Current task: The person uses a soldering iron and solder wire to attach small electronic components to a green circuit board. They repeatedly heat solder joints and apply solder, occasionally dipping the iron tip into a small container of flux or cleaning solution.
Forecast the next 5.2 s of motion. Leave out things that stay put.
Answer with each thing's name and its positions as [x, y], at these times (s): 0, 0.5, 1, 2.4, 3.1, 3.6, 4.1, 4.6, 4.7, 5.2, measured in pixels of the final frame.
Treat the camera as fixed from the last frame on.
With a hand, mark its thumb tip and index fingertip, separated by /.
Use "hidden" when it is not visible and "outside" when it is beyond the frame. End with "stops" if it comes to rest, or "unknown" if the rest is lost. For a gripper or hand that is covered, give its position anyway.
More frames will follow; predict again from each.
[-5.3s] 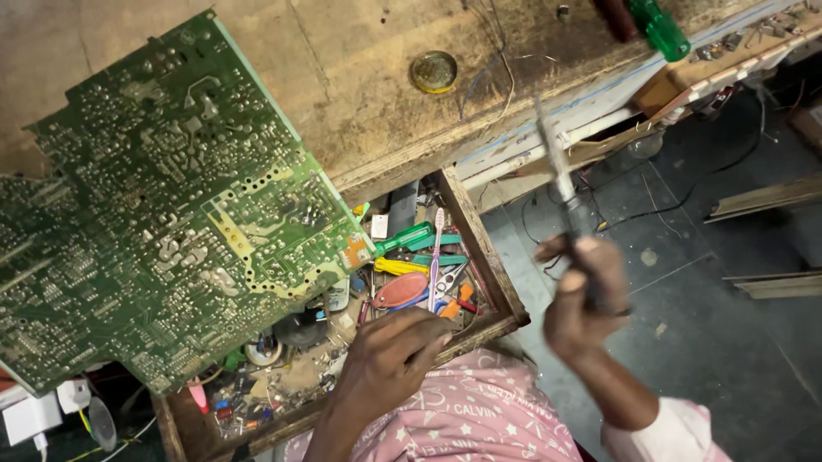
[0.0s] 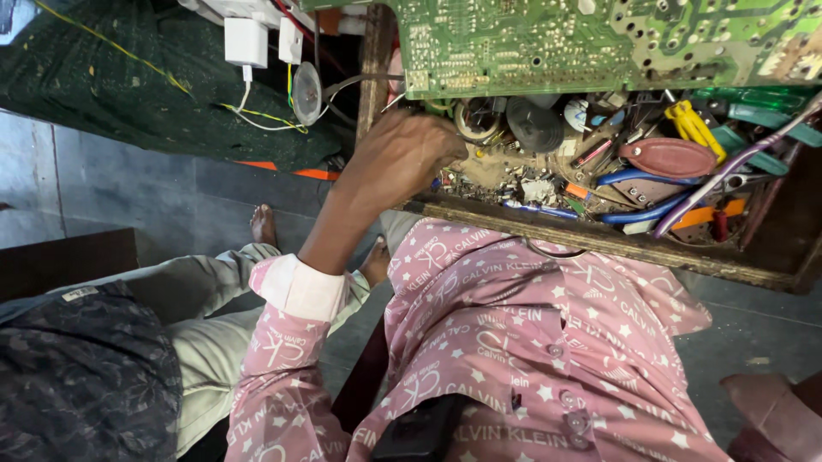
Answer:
tiny electronic component: hidden hidden hidden hidden hidden hidden [772, 114] [752, 96] [751, 87] [724, 85]
left hand: [441, 159]/[455, 148] [440, 162]/[465, 150] [433, 168]/[464, 159] [443, 161]/[458, 141] [515, 212]/[515, 202] [708, 133]/[717, 125] [748, 102]/[756, 69] [729, 99]/[729, 96] [728, 101]/[715, 116] [691, 95]/[650, 118]

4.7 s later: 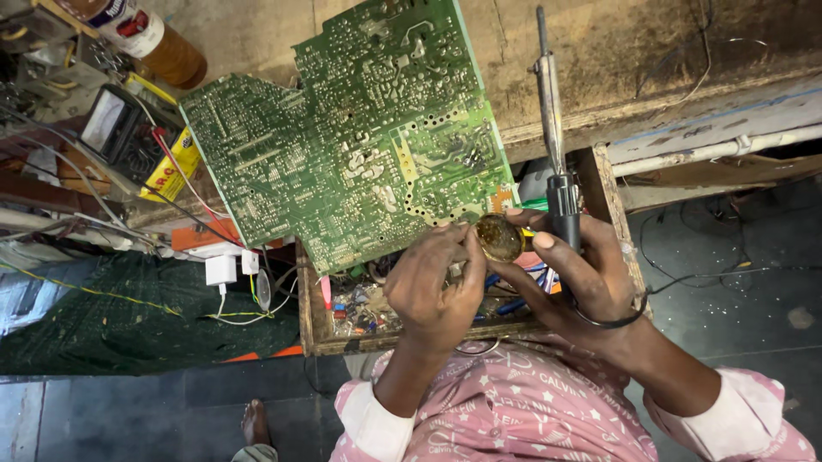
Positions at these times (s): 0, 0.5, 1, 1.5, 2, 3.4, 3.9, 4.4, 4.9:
black-handled soldering iron: [560, 184] [663, 62] [665, 57] [651, 80] outside outside [534, 105] [531, 109] [632, 113]
small round flux tin: [498, 237] [566, 137] [571, 99] stops
tiny electronic component: [473, 225] [462, 226] [538, 190] [567, 182] hidden hidden [498, 210] [497, 204] hidden
left hand: [472, 232]/[460, 243] [453, 234]/[435, 251] [524, 196]/[515, 189] [549, 188]/[533, 188] [603, 187]/[583, 114] [583, 201]/[574, 152] [488, 222]/[483, 214] [485, 211]/[481, 206] [472, 174]/[469, 181]
right hand: [499, 264]/[540, 237] [550, 159]/[623, 107] [584, 166]/[663, 112] [585, 179]/[661, 137] [579, 74]/[585, 34] [619, 95]/[689, 29] [521, 205]/[556, 154] [519, 207]/[552, 158] [608, 195]/[640, 162]

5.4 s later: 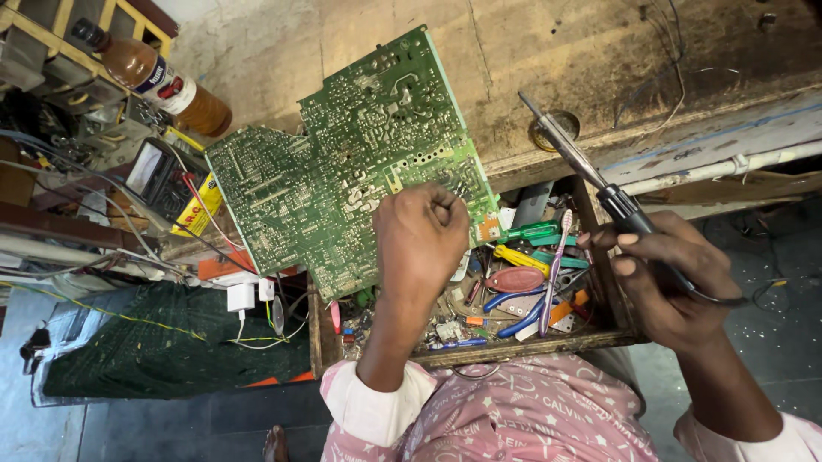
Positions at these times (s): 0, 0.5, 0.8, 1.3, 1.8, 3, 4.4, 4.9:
black-handled soldering iron: [610, 195] [605, 222] [604, 224] [603, 235] [606, 231] [604, 223] [570, 234] [571, 234]
left hand: [454, 202]/[453, 213] [452, 201]/[450, 217] [453, 202]/[451, 209] [452, 199]/[448, 207] [450, 199]/[431, 205] [455, 199]/[426, 194] [456, 202]/[434, 199] [457, 201]/[434, 200]
right hand: [618, 257]/[625, 239] [639, 283]/[632, 244] [637, 284]/[629, 245] [657, 287]/[650, 238] [656, 287]/[648, 236] [667, 231]/[634, 225] [623, 254]/[609, 233] [623, 256]/[609, 234]

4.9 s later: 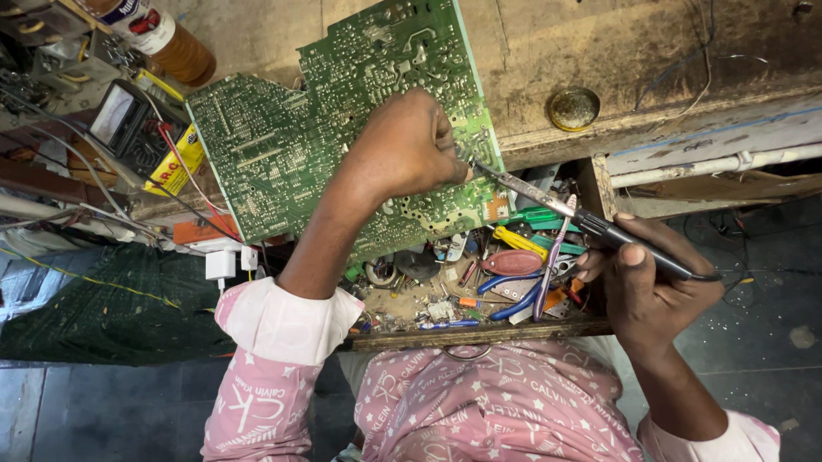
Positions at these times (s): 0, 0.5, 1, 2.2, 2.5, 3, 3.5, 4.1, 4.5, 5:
right hand: [636, 245]/[620, 222] [631, 244]/[617, 222] [625, 248]/[613, 228] [618, 250]/[608, 230] [619, 252]/[611, 230] [621, 250]/[608, 231] [616, 254]/[609, 232] stops

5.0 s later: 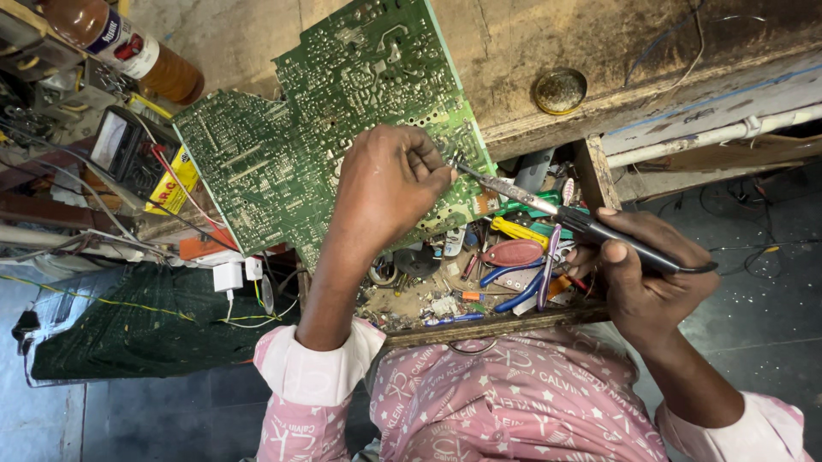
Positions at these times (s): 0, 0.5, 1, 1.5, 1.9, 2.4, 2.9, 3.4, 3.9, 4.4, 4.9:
black-handled soldering iron: [566, 216] [560, 219] [561, 217] [559, 218] [559, 223] [559, 219] [558, 222] [561, 223] [582, 203] [567, 185] [559, 186]
left hand: [443, 175]/[432, 179] [439, 171]/[429, 177] [443, 170]/[430, 176] [440, 172]/[431, 177] [432, 167]/[440, 152] [433, 165]/[448, 149] [435, 168]/[453, 155] [433, 169]/[441, 150] [437, 172]/[437, 156] [462, 233]/[441, 194] [467, 231]/[448, 180]
right hand: [615, 240]/[602, 217] [605, 241]/[600, 218] [608, 239]/[601, 217] [604, 238]/[599, 214] [602, 242]/[600, 218] [605, 241]/[600, 215] [603, 240]/[599, 215] [608, 244]/[602, 217] [639, 223]/[629, 195] [622, 187]/[623, 170] [612, 187]/[612, 172]

